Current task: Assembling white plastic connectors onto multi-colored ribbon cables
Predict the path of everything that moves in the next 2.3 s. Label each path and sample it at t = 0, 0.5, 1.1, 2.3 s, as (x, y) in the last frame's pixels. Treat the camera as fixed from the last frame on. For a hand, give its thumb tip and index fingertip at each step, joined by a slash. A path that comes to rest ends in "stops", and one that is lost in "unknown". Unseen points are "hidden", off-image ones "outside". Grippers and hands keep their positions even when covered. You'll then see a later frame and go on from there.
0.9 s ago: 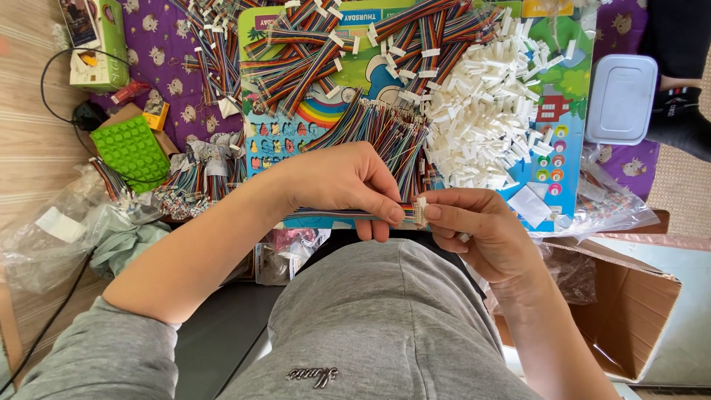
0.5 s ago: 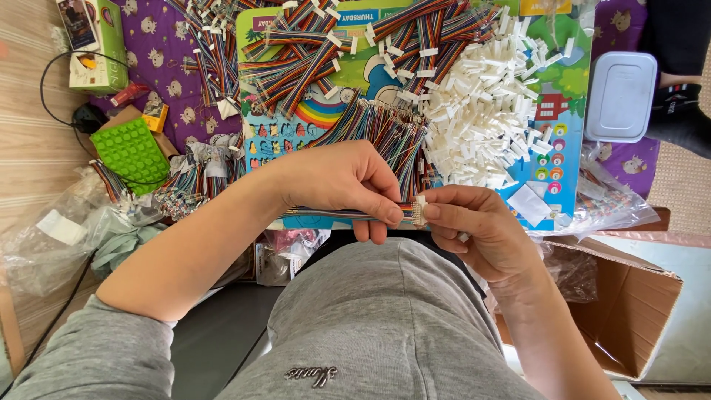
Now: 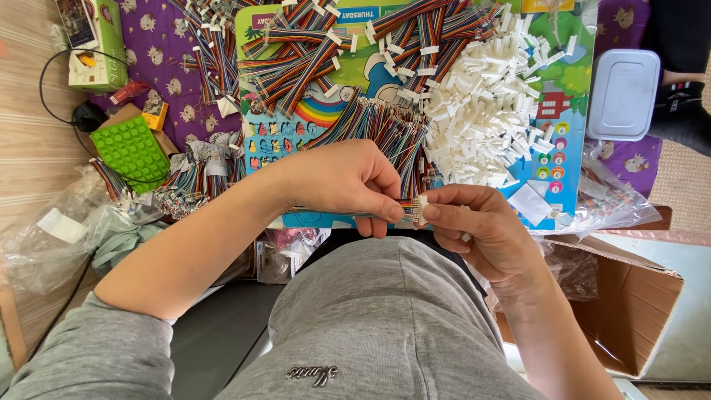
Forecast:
multi-colored ribbon cable: (347, 213) (348, 212) (364, 212) (393, 191)
small white plastic connector: (422, 209) (418, 213) (414, 205) (416, 194)
spare white plastic connector: (467, 237) (463, 238) (458, 211) (456, 206)
left hand: (399, 217)/(401, 225) (396, 218)/(399, 228) (400, 214)/(402, 226) (403, 199)/(387, 211)
right hand: (429, 217)/(421, 201) (425, 219)/(420, 203) (412, 211)/(413, 200) (413, 197)/(416, 192)

